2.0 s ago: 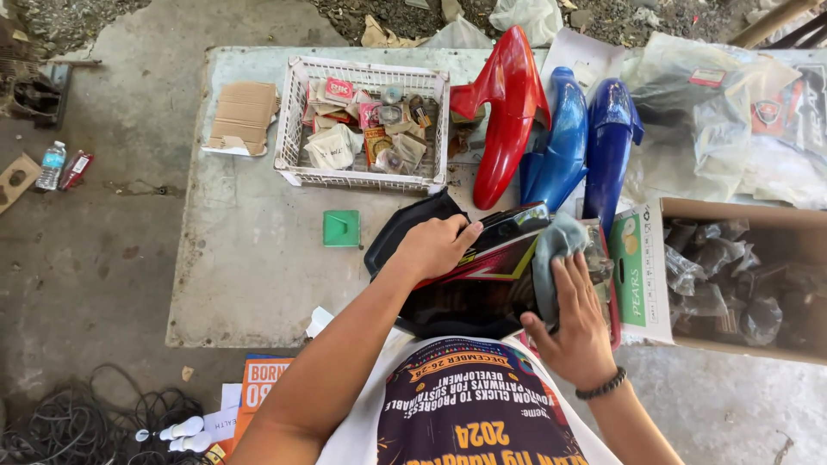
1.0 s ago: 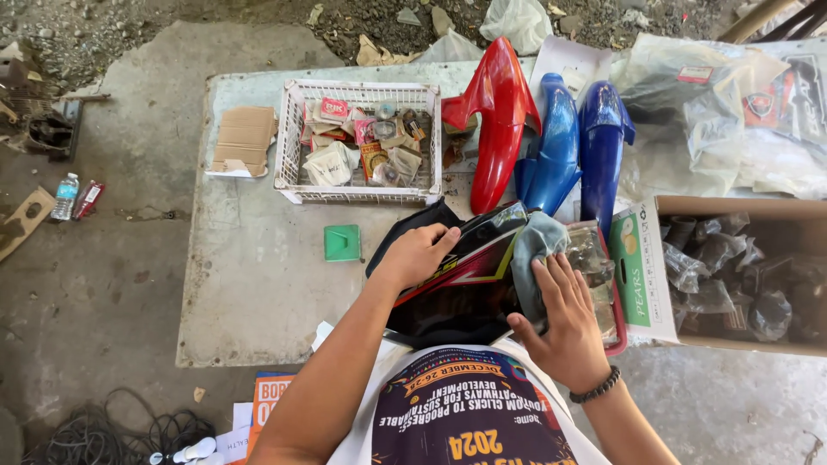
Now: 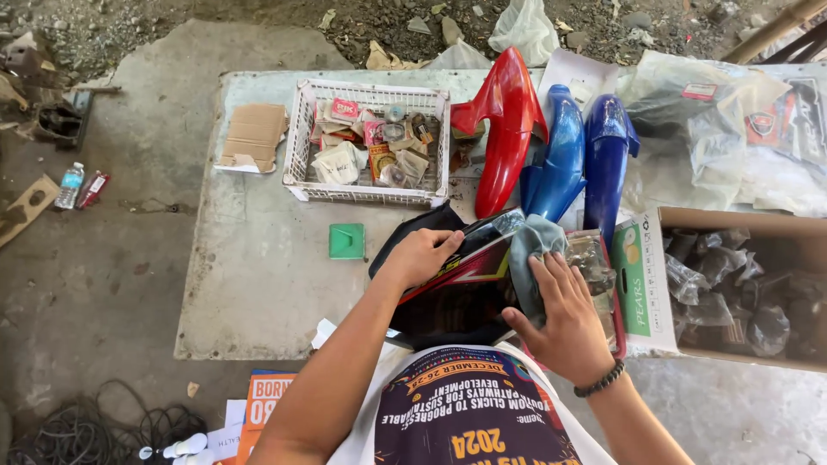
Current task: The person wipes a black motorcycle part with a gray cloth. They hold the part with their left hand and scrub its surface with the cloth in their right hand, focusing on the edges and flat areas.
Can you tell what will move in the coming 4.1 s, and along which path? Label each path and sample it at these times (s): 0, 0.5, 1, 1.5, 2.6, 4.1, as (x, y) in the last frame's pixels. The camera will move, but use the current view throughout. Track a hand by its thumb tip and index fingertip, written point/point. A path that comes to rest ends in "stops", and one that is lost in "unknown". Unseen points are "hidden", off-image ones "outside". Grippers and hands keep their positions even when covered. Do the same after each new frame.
gray cloth: (535, 253) (541, 249) (541, 244) (542, 247) (502, 255) (512, 235)
left hand: (461, 233)/(459, 240) (478, 237)/(466, 240) (485, 241)/(470, 244) (486, 246)/(471, 247) (462, 233)/(461, 240) (480, 245)/(468, 249)
right hand: (500, 314)/(532, 256) (523, 284)/(539, 246) (522, 275)/(542, 238) (518, 277)/(543, 240) (464, 313)/(464, 273) (513, 276)/(508, 250)

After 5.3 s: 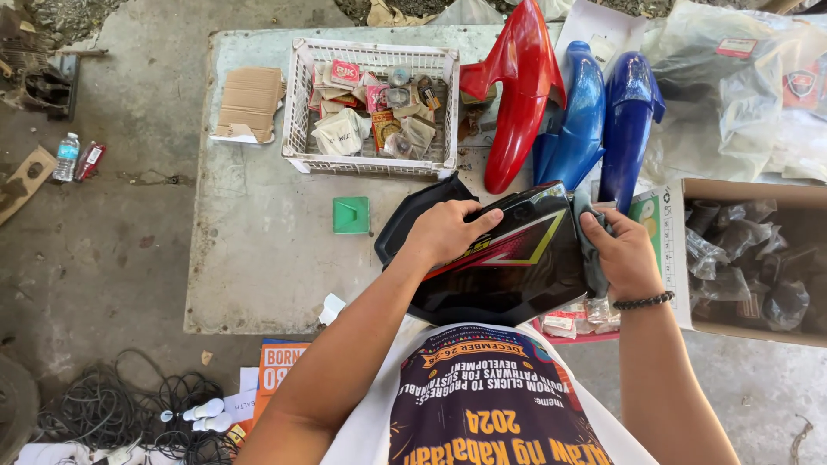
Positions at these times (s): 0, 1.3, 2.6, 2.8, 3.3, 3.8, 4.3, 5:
gray cloth: (591, 238) (593, 235) (603, 232) (596, 233) (590, 229) (590, 234) (591, 231) (596, 208)
left hand: (498, 211)/(483, 214) (501, 216)/(486, 217) (507, 213)/(492, 214) (502, 212)/(483, 208) (496, 211)/(482, 210) (501, 210)/(481, 209) (501, 209)/(484, 207) (510, 196)/(489, 203)
right hand: (583, 215)/(581, 211) (584, 215)/(585, 213) (594, 204)/(593, 229) (591, 212)/(585, 216) (585, 202)/(578, 208) (578, 212)/(577, 207) (587, 208)/(583, 200) (571, 223)/(590, 192)

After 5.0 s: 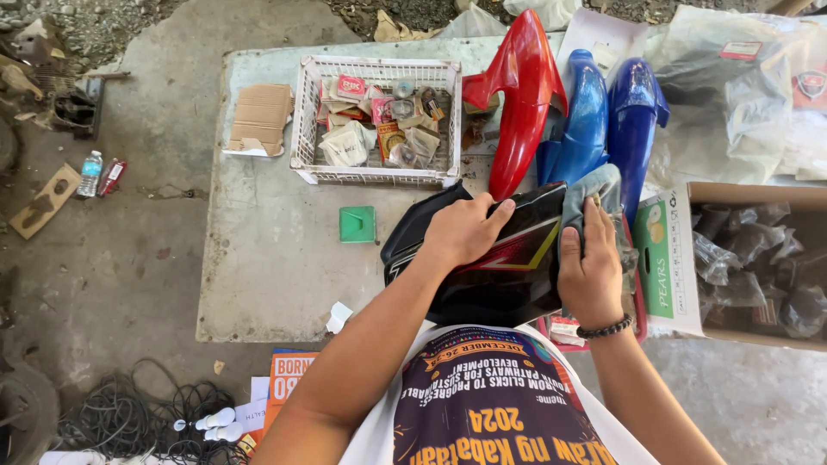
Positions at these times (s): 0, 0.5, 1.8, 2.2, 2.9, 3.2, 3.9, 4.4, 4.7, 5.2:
gray cloth: (594, 213) (535, 194) (551, 193) (550, 194) (540, 201) (566, 198) (537, 218) (565, 197) (527, 229) (556, 205)
left hand: (508, 203)/(489, 210) (504, 202)/(489, 213) (511, 207)/(501, 215) (497, 202)/(490, 215) (488, 203)/(484, 221) (506, 204)/(492, 215) (498, 200)/(487, 219) (509, 209)/(494, 222) (499, 214)/(490, 229) (504, 211)/(495, 222)
right hand: (569, 228)/(588, 197) (518, 240)/(524, 207) (543, 223)/(557, 187) (538, 233)/(544, 201) (512, 257)/(524, 217) (546, 234)/(559, 199) (538, 274)/(533, 237) (546, 250)/(554, 209) (525, 289)/(517, 254) (542, 262)/(546, 221)

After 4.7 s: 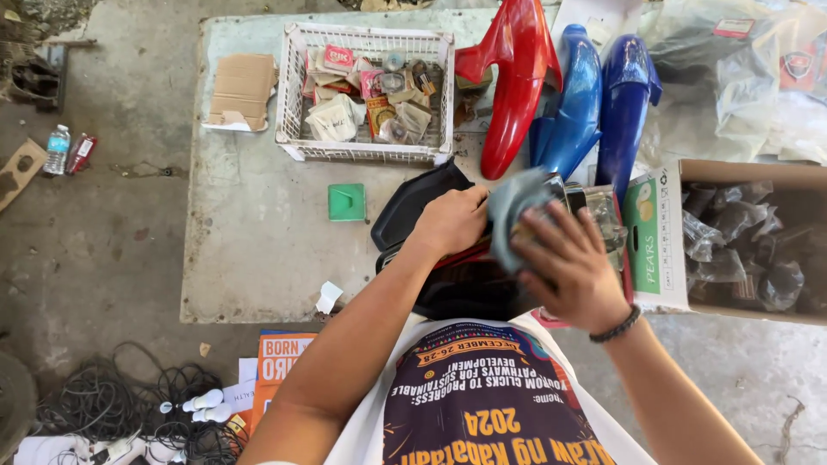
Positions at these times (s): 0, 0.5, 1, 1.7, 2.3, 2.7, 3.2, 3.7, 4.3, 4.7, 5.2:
gray cloth: (521, 212) (550, 188) (544, 179) (511, 224) (510, 220) (511, 222) (513, 224) (548, 186) (553, 169) (561, 196) (582, 220)
left hand: (493, 198)/(483, 213) (498, 194)/(487, 206) (500, 194)/(487, 200) (492, 189)/(485, 205) (496, 193)/(481, 211) (493, 193)/(488, 206) (495, 193)/(486, 210) (499, 193)/(490, 208) (513, 198)/(497, 215) (500, 194)/(491, 211) (504, 201)/(491, 215)
right hand: (518, 273)/(511, 238) (535, 246)/(540, 204) (529, 227)/(539, 186) (509, 280)/(499, 252) (495, 270)/(489, 242) (507, 270)/(498, 248) (519, 276)/(510, 256) (540, 232)/(542, 202) (535, 212)/(547, 173) (532, 246)/(563, 199) (556, 253)/(579, 216)

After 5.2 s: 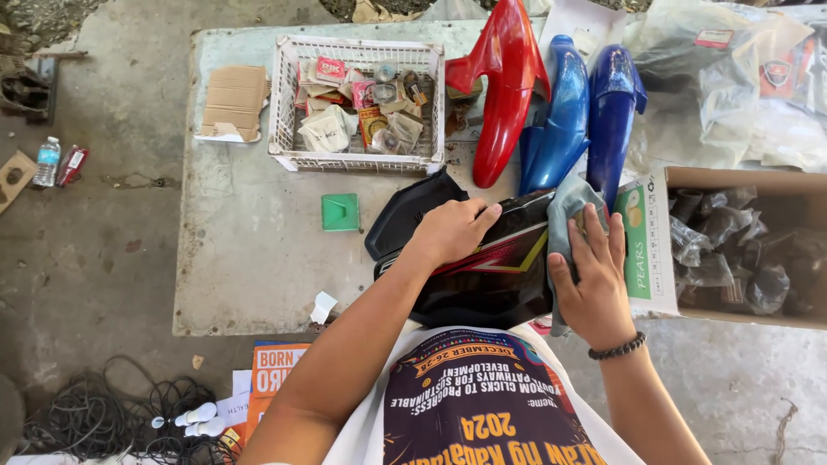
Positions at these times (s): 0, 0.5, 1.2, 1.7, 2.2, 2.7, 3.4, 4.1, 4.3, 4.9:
gray cloth: (572, 225) (569, 237) (499, 234) (502, 224) (554, 187) (545, 210) (539, 199) (539, 234) (539, 235) (537, 250)
right hand: (548, 258)/(569, 221) (549, 271)/(565, 234) (494, 292)/(482, 255) (487, 269)/(499, 262) (535, 203)/(555, 174) (526, 215)/(531, 195) (512, 242)/(536, 200) (533, 256)/(525, 223) (528, 228)/(531, 212) (524, 225)/(541, 188)

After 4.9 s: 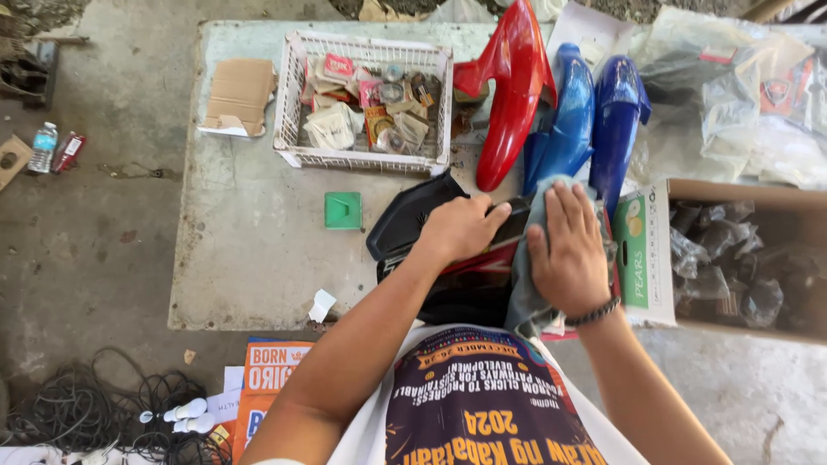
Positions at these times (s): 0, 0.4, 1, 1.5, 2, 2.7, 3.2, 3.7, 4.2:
gray cloth: (543, 252) (540, 244) (532, 229) (535, 258) (518, 230) (528, 235) (512, 230) (536, 225) (539, 249)
left hand: (508, 206)/(488, 213) (500, 199)/(493, 211) (492, 189)/(486, 207) (493, 183)/(489, 205) (494, 181)/(484, 201) (495, 177)/(487, 197) (498, 180)/(485, 208) (496, 181)/(485, 205) (509, 187)/(490, 225)
right hand: (531, 226)/(549, 190) (515, 229)/(537, 188) (503, 277)/(503, 240) (504, 233)/(526, 192) (466, 286)/(471, 237) (481, 251)/(499, 201) (470, 295)/(464, 255) (503, 262)/(507, 216) (521, 235)/(547, 194)

